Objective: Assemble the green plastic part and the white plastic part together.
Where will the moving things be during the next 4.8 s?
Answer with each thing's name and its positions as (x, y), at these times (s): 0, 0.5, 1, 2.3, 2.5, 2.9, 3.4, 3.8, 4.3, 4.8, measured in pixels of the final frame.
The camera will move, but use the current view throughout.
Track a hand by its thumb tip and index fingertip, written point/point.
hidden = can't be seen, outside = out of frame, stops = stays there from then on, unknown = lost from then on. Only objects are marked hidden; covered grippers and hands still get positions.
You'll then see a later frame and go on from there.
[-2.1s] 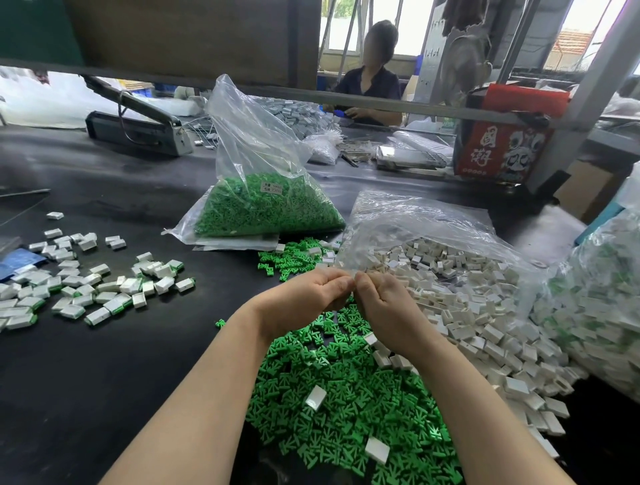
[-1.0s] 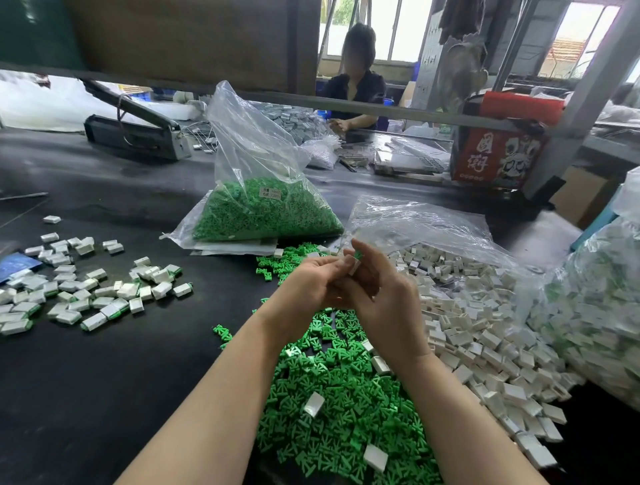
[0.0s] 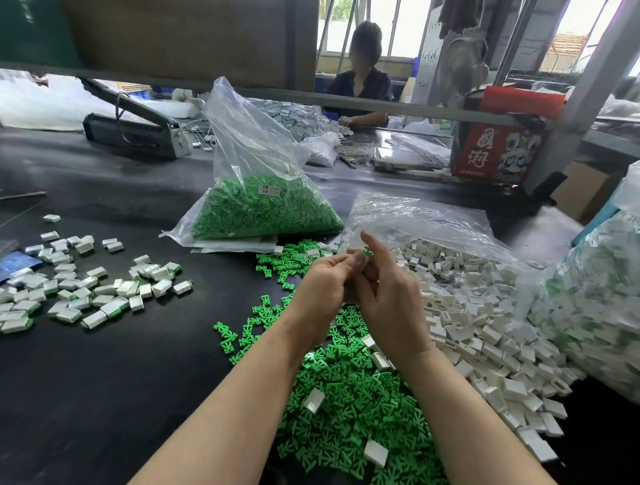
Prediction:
left hand: (364, 254)/(382, 272) (365, 260)/(384, 274) (358, 250)/(379, 270) (356, 256)/(369, 260) (357, 260)/(367, 261) (360, 263)/(365, 262) (361, 264)/(377, 265) (360, 266)/(374, 266) (358, 268)/(376, 268) (359, 261)/(371, 253)
right hand: (356, 267)/(362, 231) (362, 271)/(365, 250) (351, 264)/(363, 231) (366, 247)/(342, 276) (363, 249)/(337, 275) (361, 250)/(339, 294) (354, 255)/(350, 295) (352, 256)/(347, 292) (352, 259)/(340, 289) (363, 256)/(355, 282)

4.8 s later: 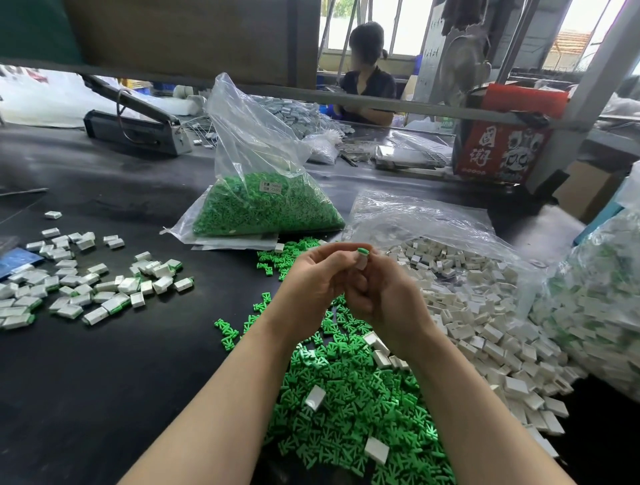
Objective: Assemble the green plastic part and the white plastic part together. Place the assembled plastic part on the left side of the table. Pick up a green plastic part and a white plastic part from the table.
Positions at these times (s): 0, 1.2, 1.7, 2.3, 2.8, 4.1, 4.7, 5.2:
small white plastic housing: hidden hidden hidden hidden (345, 280) (322, 257) (340, 260) (335, 255)
left hand: (360, 259)/(373, 251) (160, 283)/(164, 274) (280, 259)/(280, 259) (342, 314)/(340, 305) (347, 286)/(348, 287) (314, 258)/(320, 256) (350, 264)/(344, 261) (346, 261)/(337, 256)
right hand: (365, 254)/(356, 280) (351, 284)/(353, 308) (362, 318)/(357, 320) (352, 314)/(359, 311) (340, 285)/(348, 278) (331, 315)/(330, 312) (354, 257)/(355, 247) (350, 256)/(351, 248)

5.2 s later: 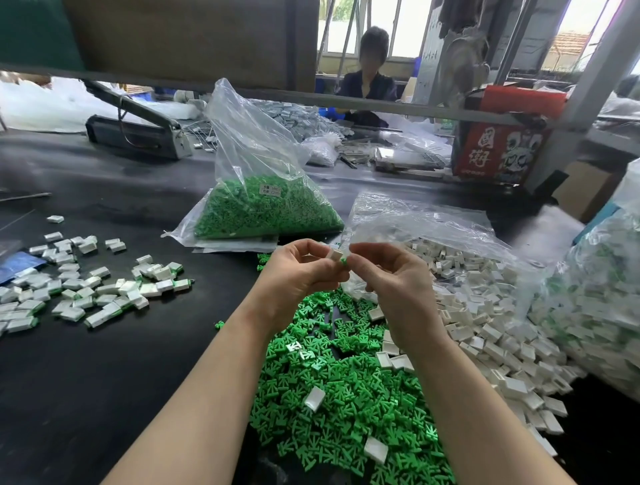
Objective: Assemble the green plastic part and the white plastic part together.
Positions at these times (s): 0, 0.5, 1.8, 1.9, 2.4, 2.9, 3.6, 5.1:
small white plastic housing: (334, 256) (334, 255) (343, 262) (342, 264) (341, 261) (342, 259) (347, 258) (331, 257)
small green plastic clip: (342, 260) (360, 249) (348, 262) (346, 264) (345, 262) (347, 258) (354, 258) hidden
left hand: (344, 262)/(336, 257) (337, 257)/(339, 259) (342, 268)/(346, 261) (343, 269)/(345, 263) (343, 266)/(346, 260) (347, 262)/(350, 260) (349, 264)/(352, 262) (332, 257)/(332, 257)
right hand: (349, 257)/(350, 249) (369, 245)/(362, 254) (350, 260)/(351, 271) (349, 262)/(350, 272) (349, 259)/(349, 267) (351, 254)/(352, 267) (355, 250)/(331, 281) (326, 316)/(323, 316)

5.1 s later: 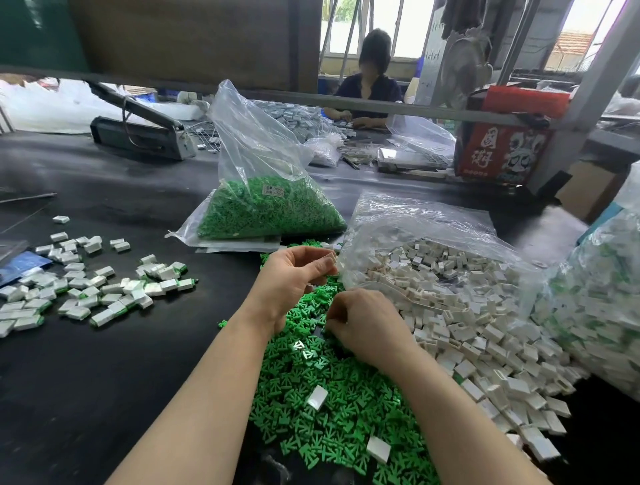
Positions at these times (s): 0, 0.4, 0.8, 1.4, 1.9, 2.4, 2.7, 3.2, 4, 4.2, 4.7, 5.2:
small white plastic housing: (334, 257) (345, 255) (341, 251) (347, 258) hidden hidden hidden hidden hidden hidden hidden hidden
small green plastic clip: hidden (361, 256) (349, 263) (352, 258) (350, 267) (354, 262) (363, 266) (359, 265) (355, 271) (352, 274) (352, 269) (352, 264)
left hand: (334, 257)/(335, 257) (348, 261)/(349, 259) (347, 256)/(344, 252) (347, 264)/(352, 254) (349, 271)/(351, 265) (350, 266)/(355, 259) (359, 273)/(363, 266) (354, 269)/(360, 262) (348, 260)/(339, 291) (347, 264)/(337, 289) (349, 269)/(338, 292) (350, 256)/(351, 283)
right hand: (329, 316)/(326, 316) (362, 262)/(358, 252) (352, 262)/(352, 256) (357, 259)/(357, 248) (350, 269)/(353, 261) (359, 261)/(351, 264) (361, 261)/(338, 280) (358, 262)/(338, 265) (356, 269)/(363, 289) (352, 272)/(361, 291) (352, 275)/(361, 295) (362, 254)/(349, 286)

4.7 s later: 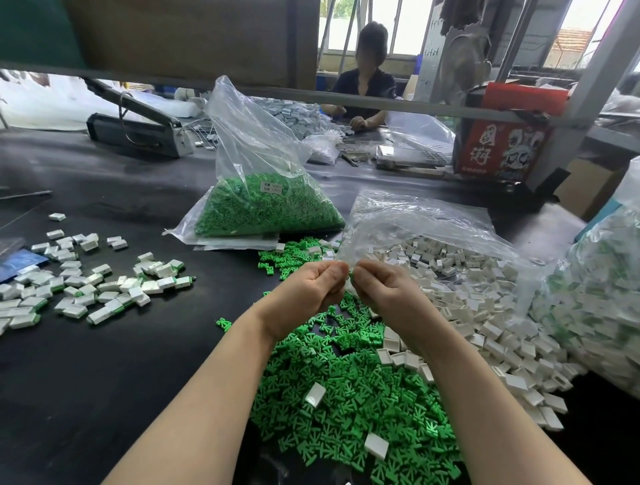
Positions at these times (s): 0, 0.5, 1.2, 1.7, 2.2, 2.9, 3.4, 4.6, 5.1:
small green plastic clip: (350, 266) (349, 260) (358, 251) (363, 248) hidden hidden hidden hidden (360, 245)
left hand: (347, 266)/(336, 289) (347, 253)/(349, 280) (355, 247)/(376, 238) (360, 252)/(363, 249) (348, 257)/(357, 255) (359, 261)/(356, 265) (357, 266)/(358, 269) (359, 263)/(365, 265) (358, 250)/(366, 243)
right hand: (350, 272)/(358, 292) (360, 251)/(347, 283) (363, 243)/(340, 254) (368, 241)/(345, 261) (355, 249)/(333, 264) (359, 249)/(330, 288) (357, 254)/(345, 289) (363, 247)/(352, 289) (369, 244)/(348, 272)

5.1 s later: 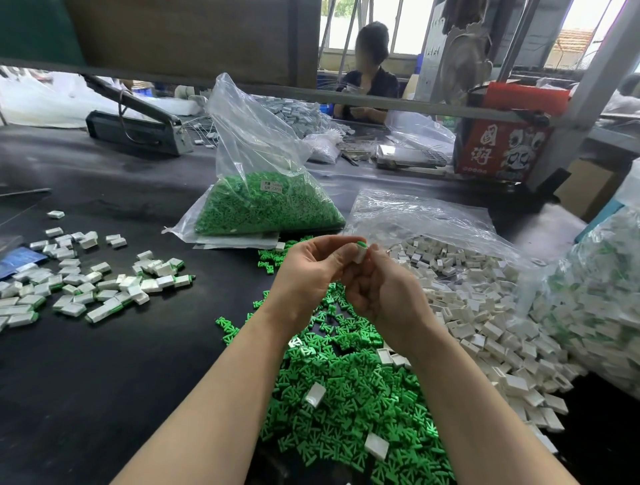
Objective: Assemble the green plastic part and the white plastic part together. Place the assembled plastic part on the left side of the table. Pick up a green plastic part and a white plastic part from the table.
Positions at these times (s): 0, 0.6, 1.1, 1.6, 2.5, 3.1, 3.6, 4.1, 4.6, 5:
small white plastic housing: (360, 254) hidden hidden (172, 290) stops
small green plastic clip: (362, 244) (205, 258) (191, 276) (177, 295) stops
small white plastic housing: hidden hidden hidden hidden hidden (341, 294) (331, 298) (337, 281) (327, 268) (331, 265)
left hand: (360, 249)/(367, 242) (210, 257)/(204, 251) (153, 290)/(163, 277) (308, 286)/(310, 284) (352, 322)/(350, 316) (342, 298)/(342, 298) (337, 304)/(335, 298) (343, 298)/(338, 281) (336, 280)/(333, 269) (339, 272)/(332, 264)
right hand: (370, 244)/(349, 271) (350, 271)/(344, 300) (356, 281)/(358, 295) (353, 309)/(350, 312) (365, 319)/(370, 315) (341, 297)/(335, 289) (341, 321)/(345, 311) (337, 325)/(342, 312) (347, 300)/(345, 292) (365, 265)/(360, 251)

